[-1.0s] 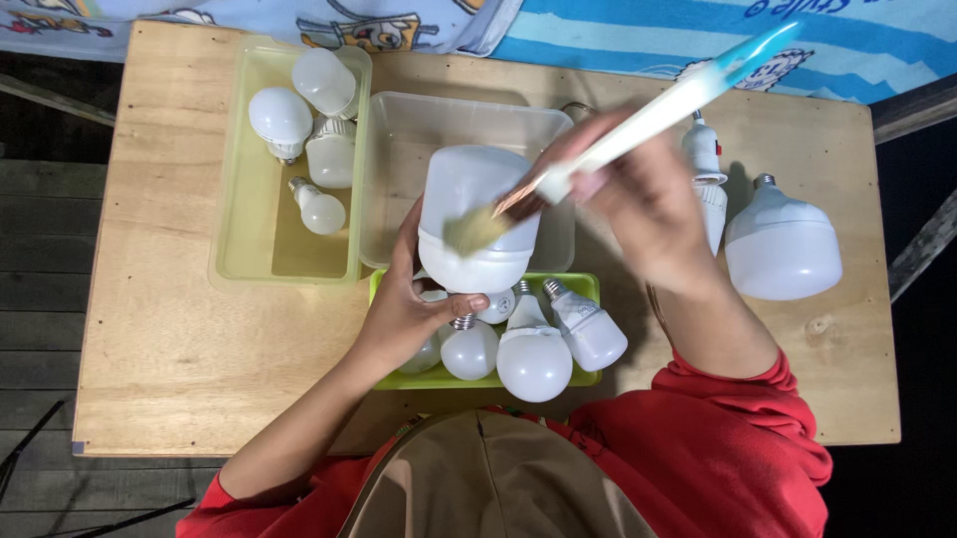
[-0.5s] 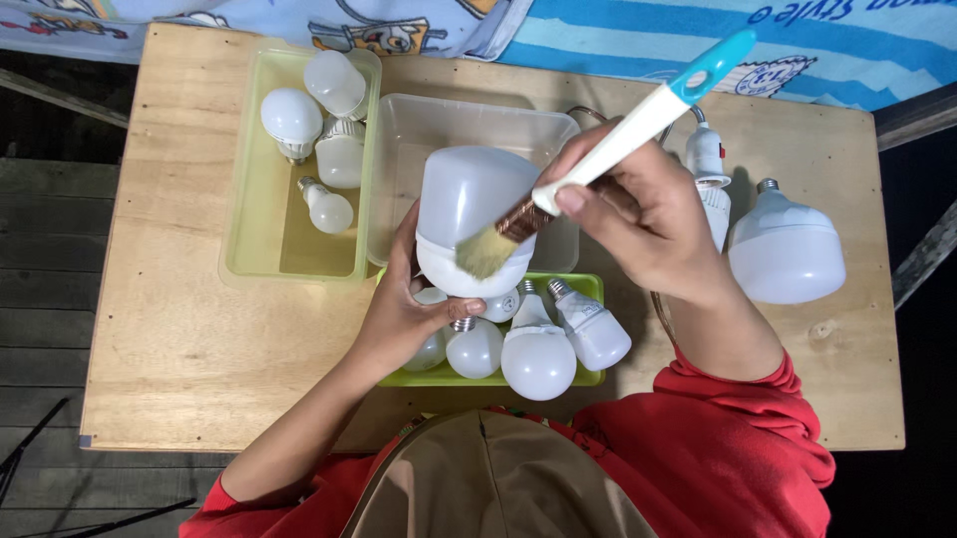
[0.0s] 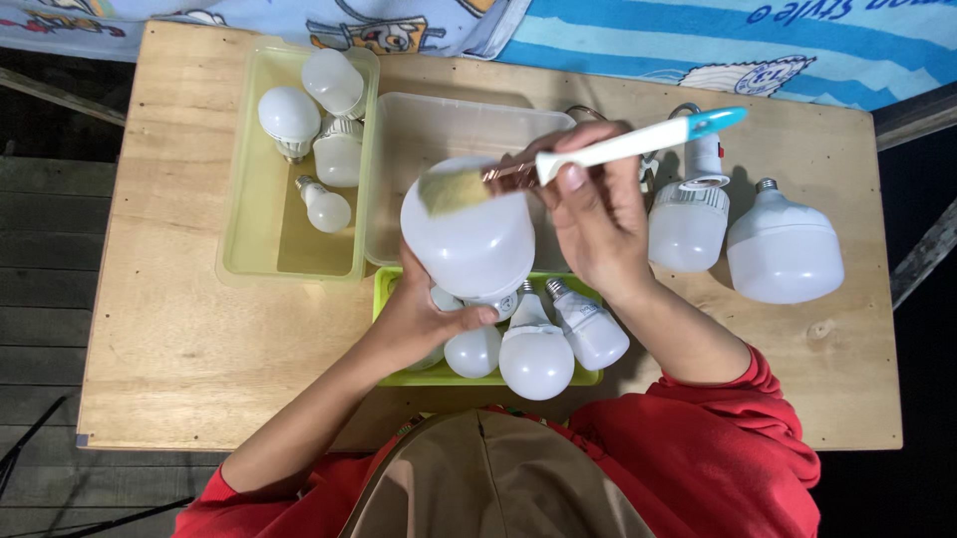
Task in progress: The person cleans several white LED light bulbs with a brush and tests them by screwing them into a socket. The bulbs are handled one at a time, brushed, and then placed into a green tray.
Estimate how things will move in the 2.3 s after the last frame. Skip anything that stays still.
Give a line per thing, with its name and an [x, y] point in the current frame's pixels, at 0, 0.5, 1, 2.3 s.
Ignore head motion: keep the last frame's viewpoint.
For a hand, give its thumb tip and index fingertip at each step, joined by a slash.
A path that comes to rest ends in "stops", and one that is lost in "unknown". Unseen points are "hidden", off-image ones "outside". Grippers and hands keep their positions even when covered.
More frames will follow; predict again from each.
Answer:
large white LED bulb: [468, 227] [467, 222] [472, 241] [481, 247]
paintbrush with white and teal handle: [586, 158] [621, 147] [604, 147] [644, 145]
left hand: [496, 315]/[433, 211] [481, 300]/[421, 179] [479, 314]/[433, 188] [477, 309]/[437, 189]
right hand: [569, 177]/[569, 156] [582, 196]/[578, 173] [572, 203]/[574, 180] [582, 197]/[590, 161]

